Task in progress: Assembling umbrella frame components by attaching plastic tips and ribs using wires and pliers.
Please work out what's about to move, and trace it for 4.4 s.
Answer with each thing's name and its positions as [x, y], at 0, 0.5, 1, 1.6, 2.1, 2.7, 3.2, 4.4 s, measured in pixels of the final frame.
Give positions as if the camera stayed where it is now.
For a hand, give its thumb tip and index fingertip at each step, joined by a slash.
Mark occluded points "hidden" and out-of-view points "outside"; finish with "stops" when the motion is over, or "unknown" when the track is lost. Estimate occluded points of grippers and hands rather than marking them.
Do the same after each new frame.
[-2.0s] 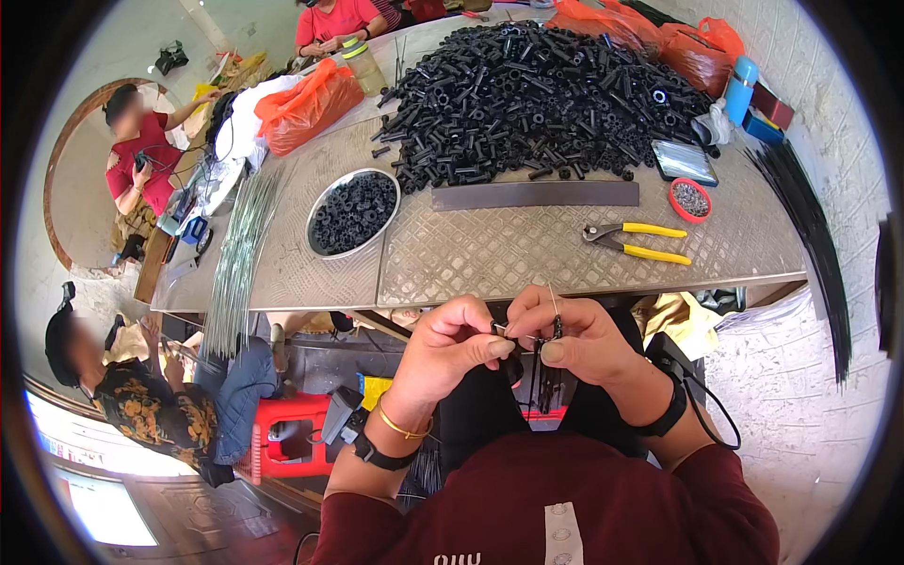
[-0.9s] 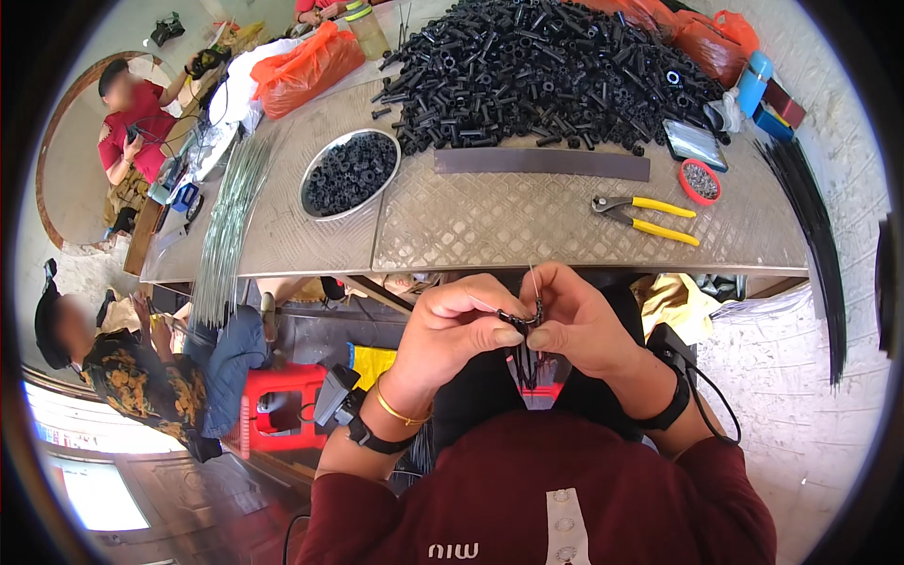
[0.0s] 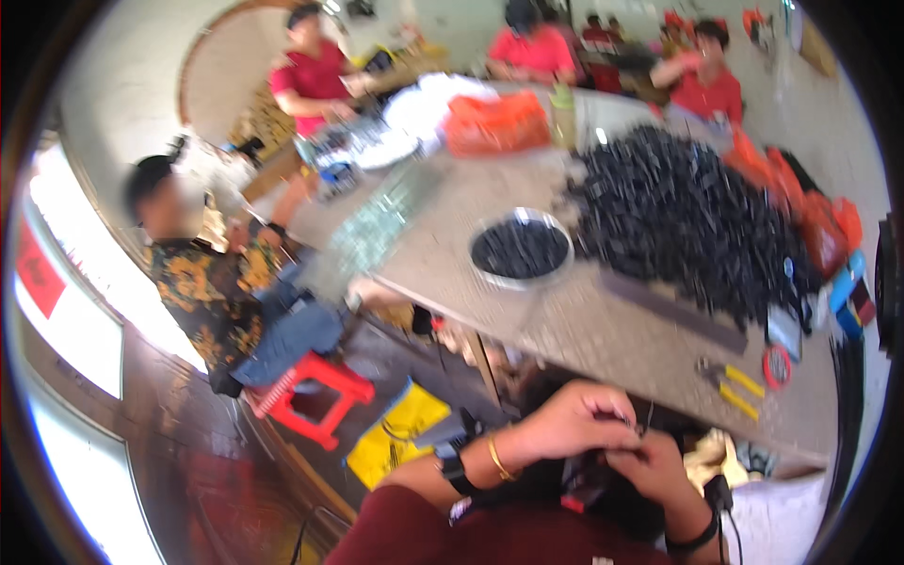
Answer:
black umbrella rib bundle threaded with wire: [593, 466] [605, 423] [605, 418] [610, 413] [600, 427] [598, 403] stops
black plastic notched ring cap: hidden hidden hidden hidden hidden [579, 328] [594, 343] [595, 383]
left hand: [626, 440]/[627, 430] [626, 402]/[626, 387] [512, 278]/[513, 273] [523, 271]/[516, 266] [516, 228]/[526, 236] [574, 307]/[580, 317] [589, 325]/[591, 331] [589, 403]/[602, 375]
right hand: [610, 455]/[610, 450] [623, 417]/[610, 416] [620, 414]/[608, 426] [626, 404]/[612, 410] [611, 401]/[606, 419] [590, 381]/[579, 398] [595, 385]/[581, 400] [593, 411]/[585, 427]

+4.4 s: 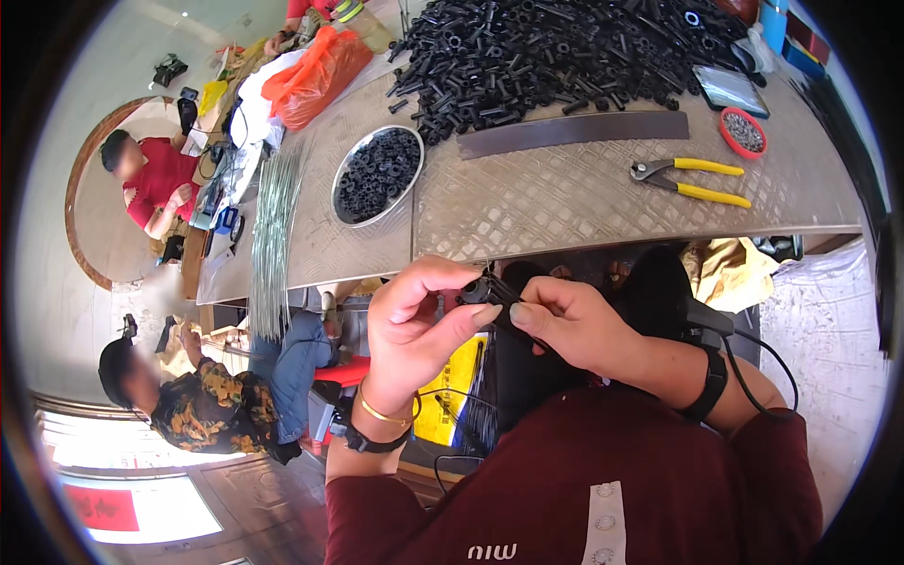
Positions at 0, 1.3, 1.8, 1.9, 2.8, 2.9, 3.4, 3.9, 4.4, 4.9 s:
black umbrella rib bundle threaded with wire: [508, 304] [537, 343] [540, 339] [535, 334] [578, 345] [588, 341] [573, 357] [565, 329] hidden hidden
black plastic notched ring cap: [475, 291] [504, 337] [513, 320] [510, 321] [546, 314] [549, 316] hidden hidden hidden hidden
left hand: [485, 316]/[474, 280] [508, 360]/[512, 305] [542, 362]/[527, 322] [562, 339]/[535, 312] [569, 318]/[560, 308] [577, 324]/[565, 313] [565, 295]/[577, 293] [556, 267]/[569, 280] [558, 265]/[567, 282] [556, 264]/[562, 285]
right hand: [510, 314]/[521, 331] [518, 376]/[537, 381] [514, 368]/[533, 376] [513, 359]/[530, 365] [573, 309]/[586, 320] [582, 302]/[593, 316] [698, 211]/[705, 191] [702, 204]/[711, 187] [711, 200]/[716, 185] [711, 200]/[716, 185]

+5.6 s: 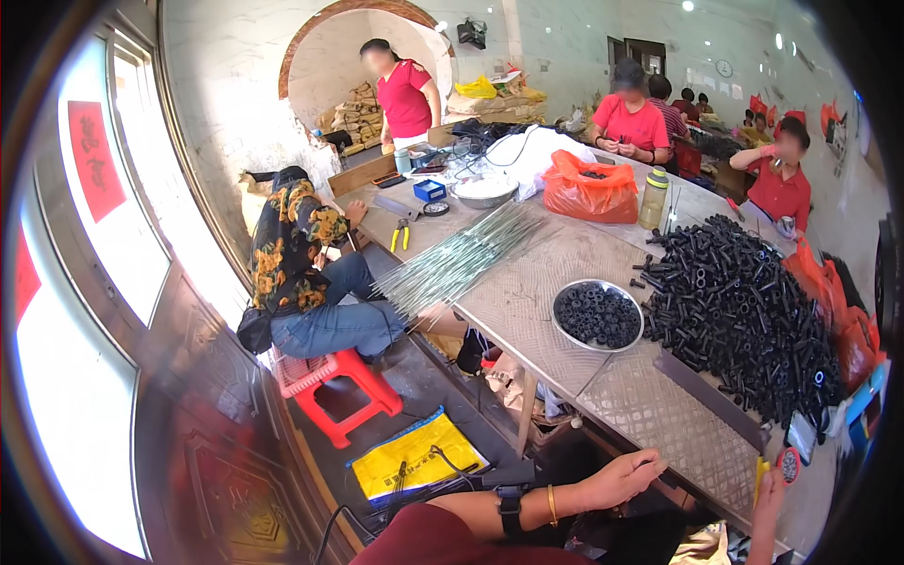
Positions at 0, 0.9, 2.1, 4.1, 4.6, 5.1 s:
black umbrella rib bundle threaded with wire: hidden [632, 509] [656, 505] [653, 501] stops
black plastic notched ring cap: hidden [641, 470] [648, 490] stops
yellow-handled cutting pliers: [763, 466] [698, 495] [692, 511] [653, 538] [661, 532] [653, 533]
left hand: [661, 464]/[649, 478] [649, 508]/[665, 471] [656, 525]/[671, 493] [658, 478]/[663, 497] [657, 482]/[660, 503] [654, 476]/[651, 505]
right hand: [762, 480]/[764, 483] [708, 528]/[716, 495] [692, 546]/[689, 521] [650, 561]/[632, 561] [666, 551]/[642, 564] [646, 553]/outside

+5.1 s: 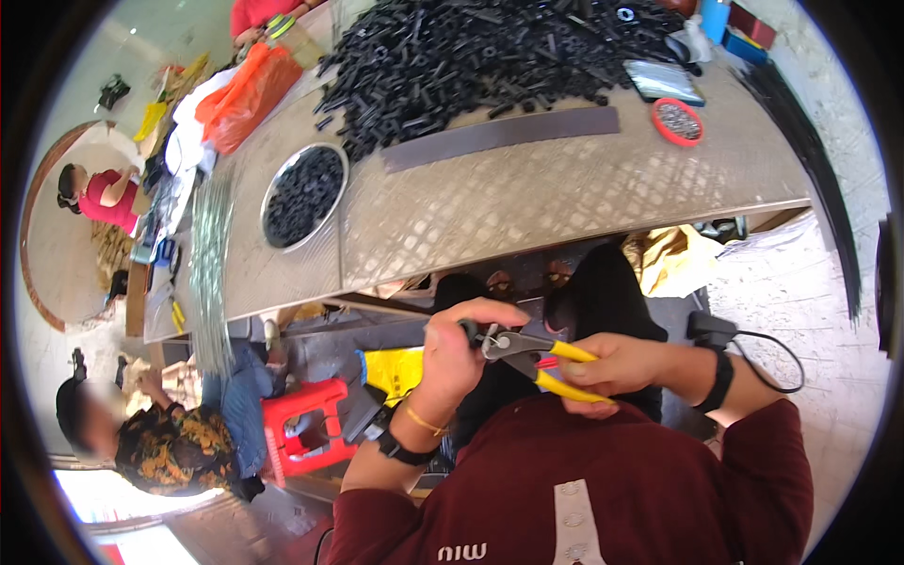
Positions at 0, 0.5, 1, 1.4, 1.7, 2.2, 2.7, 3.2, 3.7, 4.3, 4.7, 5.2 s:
black umbrella rib bundle threaded with wire: [483, 342] [527, 326] [527, 319] [525, 330] [519, 328] [533, 362] [514, 384] [515, 357] [526, 370] [526, 369] [519, 365] [512, 362]
black plastic notched ring cap: [469, 332] [479, 312] [478, 301] [481, 304] [477, 300] [497, 320] [492, 326] [488, 324] [494, 340] [477, 338] [464, 337] [458, 331]
yellow-handled cutting pliers: [544, 360] [674, 102] [674, 84] [689, 71] [695, 70] [542, 255] [546, 330] [528, 246] [522, 269] [494, 301] [511, 303] [522, 315]
left hand: [435, 337]/[514, 323] [448, 285]/[508, 289] [451, 276]/[507, 287] [458, 278]/[510, 284] [472, 276]/[508, 276] [557, 332]/[519, 255] [550, 355]/[498, 268] [466, 313]/[492, 255] [474, 323]/[495, 275] [474, 323]/[494, 274] [439, 300]/[482, 272] [430, 299]/[480, 289]
right hand: [569, 375]/[582, 386] [683, 134]/[682, 118] [671, 115]/[672, 108] [678, 97]/[678, 109] [686, 100]/[686, 110] [548, 324]/[547, 324] [550, 368]/[551, 352] [521, 303]/[513, 308] [509, 322]/[497, 325] [505, 338]/[503, 320] [555, 327]/[540, 305] [578, 324]/[564, 303]

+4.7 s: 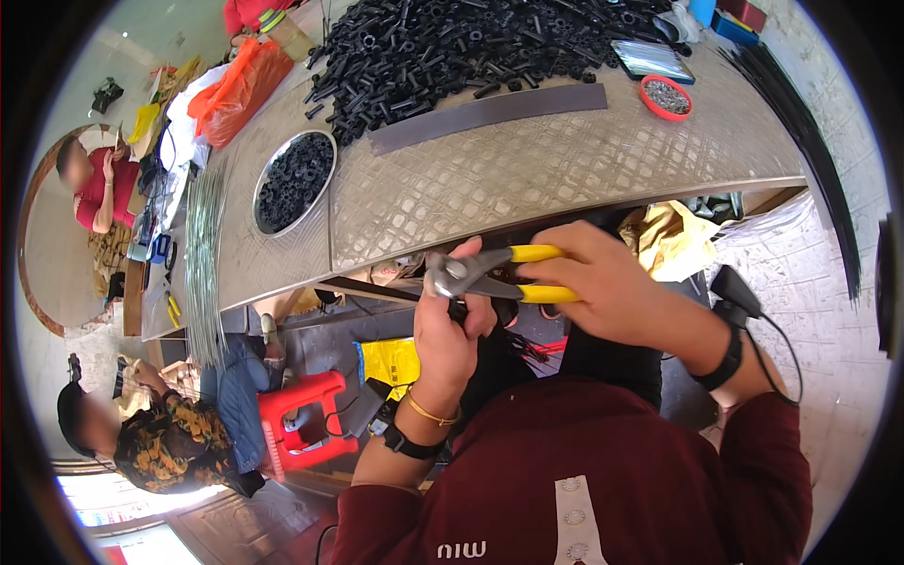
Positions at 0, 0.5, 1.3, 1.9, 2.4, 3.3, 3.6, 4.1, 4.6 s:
black umbrella rib bundle threaded with wire: [516, 339] [508, 336] [513, 332] [512, 333] [503, 329] [343, 433] [321, 446] [375, 414] [382, 417]
black plastic notched ring cap: [458, 309] [452, 304] [450, 304] [448, 307] [449, 305] [302, 395] [283, 406] [330, 436] [339, 394]
yellow-handled cutting pliers: [506, 273] [517, 285] [521, 276] [517, 289] [515, 295] [629, 131] stops
left hand: [431, 271]/[475, 243] [422, 270]/[473, 260] [415, 274]/[472, 263] [413, 279]/[471, 272] [423, 274]/[474, 276] unknown
right hand: [552, 299]/[536, 275] [576, 296]/[561, 274] [573, 284]/[564, 261] [573, 294]/[574, 281] [566, 316]/[561, 300] [659, 134]/[654, 117] [685, 137]/[671, 116] [666, 160]/[650, 140] [674, 196]/[657, 176]

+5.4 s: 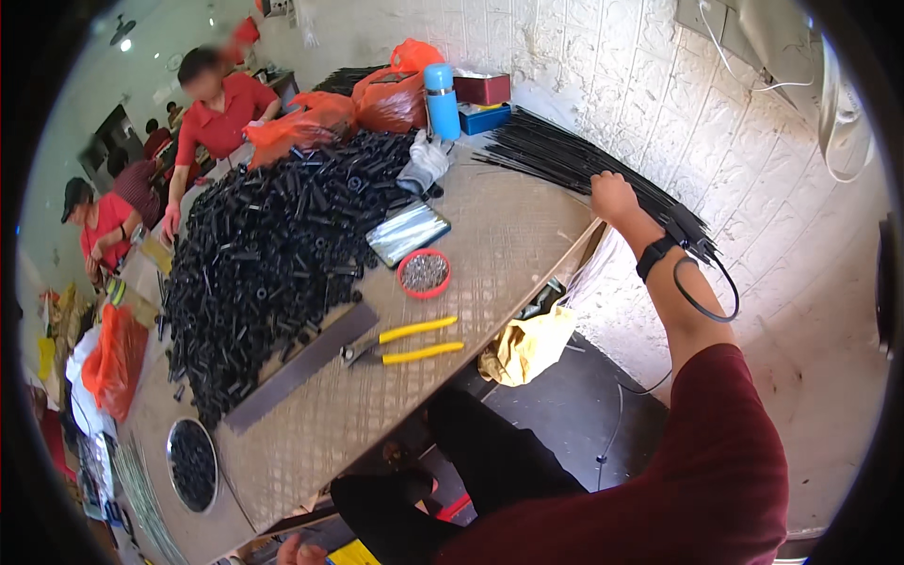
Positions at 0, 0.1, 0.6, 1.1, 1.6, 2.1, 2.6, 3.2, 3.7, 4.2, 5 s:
bunch of loose black umbrella ribs: [593, 177] [594, 175] [591, 163] [540, 88] [488, 73] [297, 247] [212, 421] [162, 466] [181, 454] [226, 437] [414, 474]
left hand: [316, 559]/[303, 543] [288, 518]/[286, 505] [266, 462]/[274, 459] [262, 476]/[262, 466] [264, 501]/[263, 488] [203, 543]/[195, 518] [279, 460]/[313, 443] [184, 487]/[190, 456] [183, 479]/[190, 449] outside [425, 471]/[426, 459]
right hand: [596, 197]/[596, 190] [599, 191]/[599, 189] [592, 163]/[600, 162] [531, 85]/[543, 109] [505, 141]/[503, 143] [394, 280]/[390, 299] [334, 457]/[342, 448] [322, 207]/[333, 217] [303, 402]/[306, 397] [348, 472]/[350, 459] [504, 493]/[496, 490]

